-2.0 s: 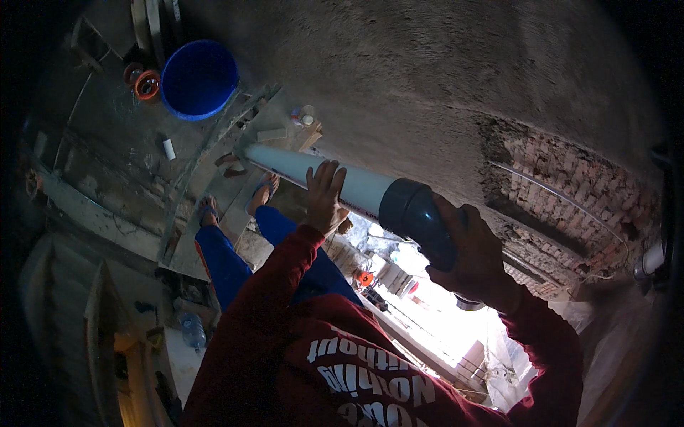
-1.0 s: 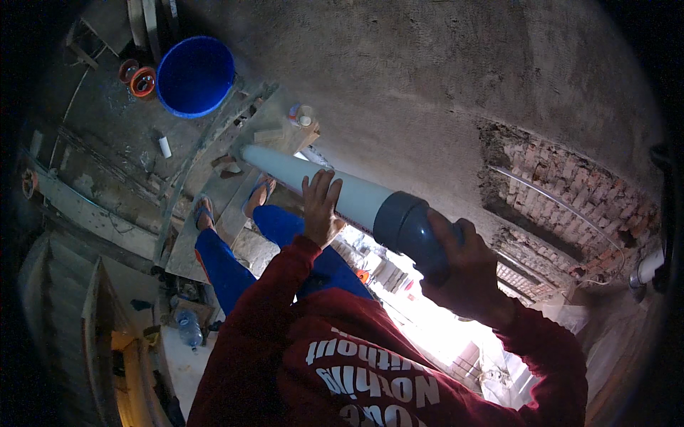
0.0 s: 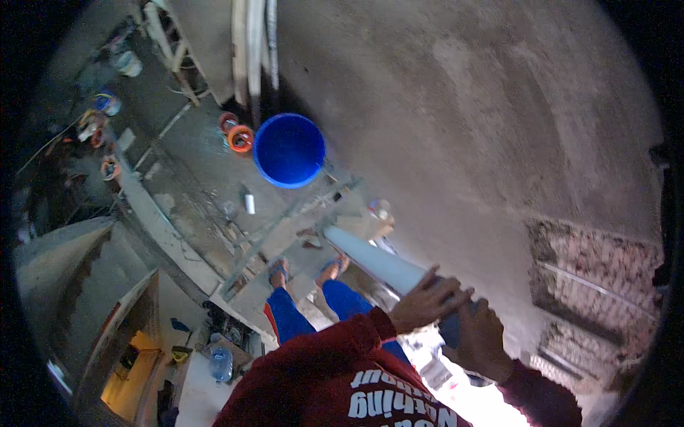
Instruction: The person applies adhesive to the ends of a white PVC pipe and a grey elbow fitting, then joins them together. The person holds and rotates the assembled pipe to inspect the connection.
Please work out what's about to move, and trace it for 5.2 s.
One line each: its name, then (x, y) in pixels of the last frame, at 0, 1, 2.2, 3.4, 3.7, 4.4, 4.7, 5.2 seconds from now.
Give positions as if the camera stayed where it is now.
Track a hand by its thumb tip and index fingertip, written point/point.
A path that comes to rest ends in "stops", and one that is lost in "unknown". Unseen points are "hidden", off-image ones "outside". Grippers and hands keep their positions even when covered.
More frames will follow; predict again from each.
white PVC pipe with grey elbow fitting: (393, 271) (383, 273) (387, 276) (391, 278) (391, 278) (388, 279) (383, 285) (388, 301)
left hand: (444, 309)/(468, 291) (434, 299)/(441, 289) (424, 319)/(438, 305) (421, 328)/(433, 313) (423, 327)/(434, 314) (414, 328)/(430, 312) (412, 333)/(432, 304) (419, 333)/(433, 302)
right hand: (449, 348)/(460, 307) (439, 351)/(454, 287) (436, 366)/(450, 301) (429, 369)/(447, 305) (430, 368)/(446, 302) (431, 365)/(445, 307) (428, 363)/(442, 305) (441, 367)/(451, 312)

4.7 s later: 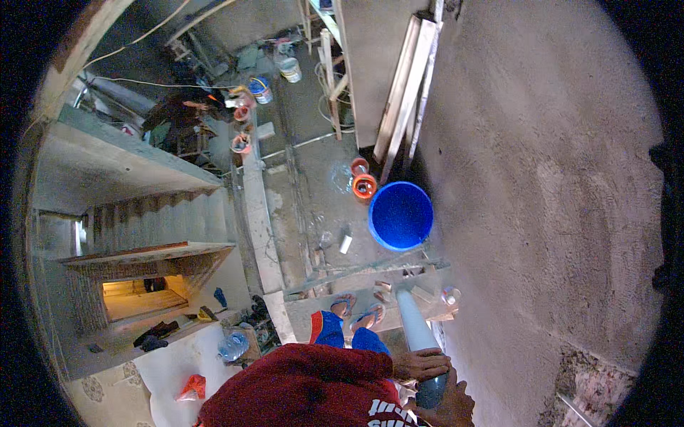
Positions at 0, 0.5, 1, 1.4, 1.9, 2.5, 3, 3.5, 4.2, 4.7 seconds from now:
white PVC pipe with grey elbow fitting: (419, 336) (416, 345) (422, 350) (421, 346) (424, 347) (425, 359) (425, 358) (426, 355) (416, 361) (417, 357)
left hand: (417, 390)/(445, 368) (422, 391)/(447, 366) (427, 390)/(452, 373) (424, 391)/(449, 377) (424, 389)/(445, 380) (421, 391)/(451, 381) (422, 393)/(448, 380) (423, 395)/(449, 381) (417, 396)/(447, 387) (420, 392)/(450, 378)
right hand: (414, 411)/(451, 370) (422, 415)/(455, 375) (419, 420)/(457, 380) (418, 425)/(458, 388) outside/(454, 395) outside/(454, 400) outside/(452, 406) outside/(454, 401) (410, 426)/(448, 401) (411, 422)/(452, 394)

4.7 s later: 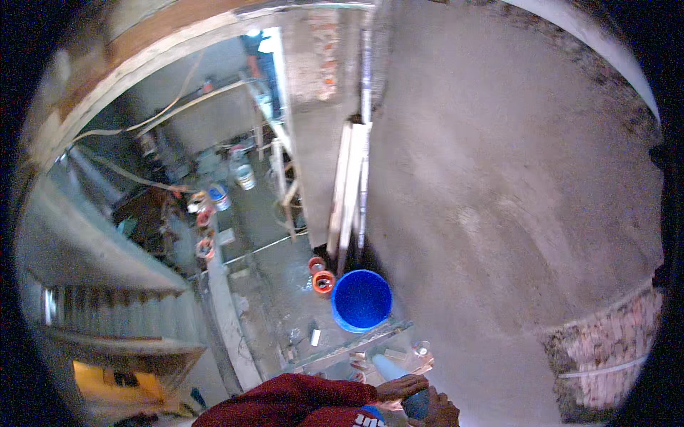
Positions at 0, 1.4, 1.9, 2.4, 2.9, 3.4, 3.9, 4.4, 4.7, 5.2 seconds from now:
white PVC pipe with grey elbow fitting: (393, 371) (421, 399) (408, 377) (391, 347) (314, 323) (283, 323) (272, 334) (308, 338) (329, 329) (303, 316)
left hand: (410, 405)/(429, 382) (400, 394)/(421, 372) (392, 379)/(406, 352) (381, 347)/(384, 303) (249, 319)/(231, 281) (192, 328)/(178, 306) (184, 342)/(179, 323) (203, 338)/(215, 335) (218, 347)/(235, 349) (228, 369)/(245, 365)
right hand: (410, 422)/(434, 389) (430, 425)/(453, 409) (467, 405)/(469, 400) (427, 400)/(418, 399) (407, 347)/(380, 340) (426, 327)/(411, 313) (435, 326)/(419, 309) (429, 332)/(418, 312) (391, 324)/(396, 310) (322, 294)/(329, 280)

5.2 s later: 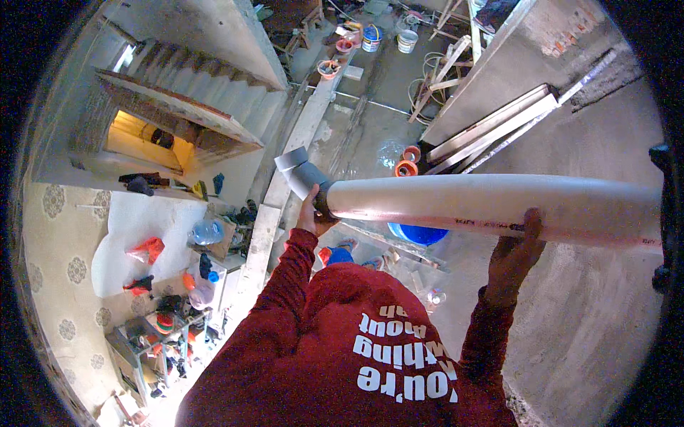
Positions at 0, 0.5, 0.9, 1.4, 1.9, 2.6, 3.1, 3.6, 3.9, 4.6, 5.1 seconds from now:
white PVC pipe with grey elbow fitting: (460, 203) (466, 186) (493, 167) (505, 167) (523, 152) (568, 185) (566, 199) (545, 225) (525, 255) (494, 267) (470, 256)
left hand: (311, 184)/(329, 192) (320, 199)/(335, 201) (344, 225)/(347, 223) (356, 238)/(352, 231) (392, 230)/(393, 210) (528, 322)/(531, 303) (535, 327)/(545, 304) (371, 189)/(379, 191) (363, 191)/(376, 209) (359, 192)/(378, 191) (304, 214)/(328, 205)
right hand: (527, 212)/(534, 206) (520, 179)/(535, 166) (472, 165)/(516, 155) (465, 174)/(530, 155) (489, 178)/(540, 145) (536, 186)/(560, 185) (543, 206)/(566, 199) (558, 260)/(580, 239) (582, 318)/(599, 283) (541, 316)/(543, 278) (554, 322)/(561, 273)

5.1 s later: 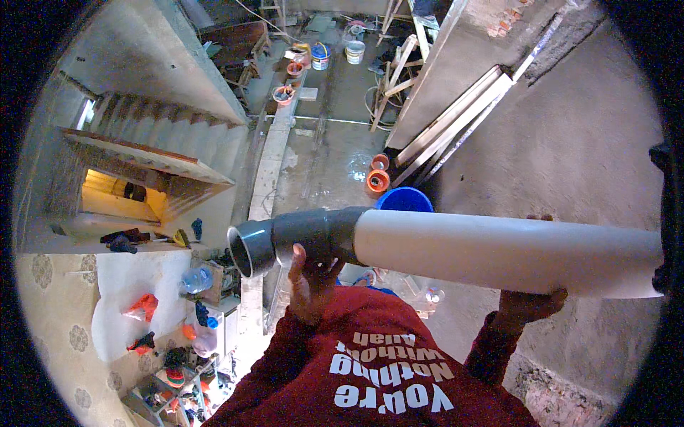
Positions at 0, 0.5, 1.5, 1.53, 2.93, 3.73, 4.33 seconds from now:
white PVC pipe with grey elbow fitting: (465, 250) (443, 268) (443, 278) (443, 279) (463, 243) (461, 244) (458, 249)
left hand: (295, 246)/(316, 232) (259, 284)/(277, 247) (251, 289)/(271, 248) (252, 290)/(272, 249) (272, 226)/(286, 200) (278, 203)/(311, 191) (266, 203)/(304, 195)
right hand: (559, 287)/(555, 242) (580, 300)/(584, 253) (585, 294)/(588, 247) (585, 294)/(588, 247) (580, 312)/(581, 263) (610, 288)/(611, 263) (620, 286)/(621, 261)

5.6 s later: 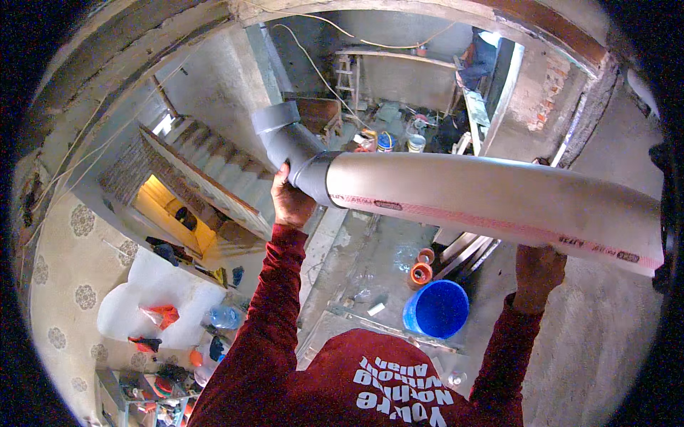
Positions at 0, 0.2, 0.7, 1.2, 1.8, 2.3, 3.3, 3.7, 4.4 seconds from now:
white PVC pipe with grey elbow fitting: (470, 194) (463, 199) (447, 204) (441, 201) (447, 207) (447, 216) (479, 252) (504, 250) (514, 284)
left hand: (282, 165)/(303, 150) (279, 175)/(298, 163) (284, 198)/(289, 179) (277, 202)/(279, 181) (287, 210)/(281, 176) (302, 219)/(309, 205) (372, 265)/(382, 281) (364, 343)/(367, 339) (358, 369)/(360, 366)
right hand: (539, 254)/(540, 223) (558, 242)/(549, 213) (563, 243)/(552, 216) (565, 260)/(558, 227) (580, 289)/(584, 249) (576, 273)/(573, 245) (483, 216)/(521, 211) (485, 242)/(526, 245) (497, 279)/(526, 280)

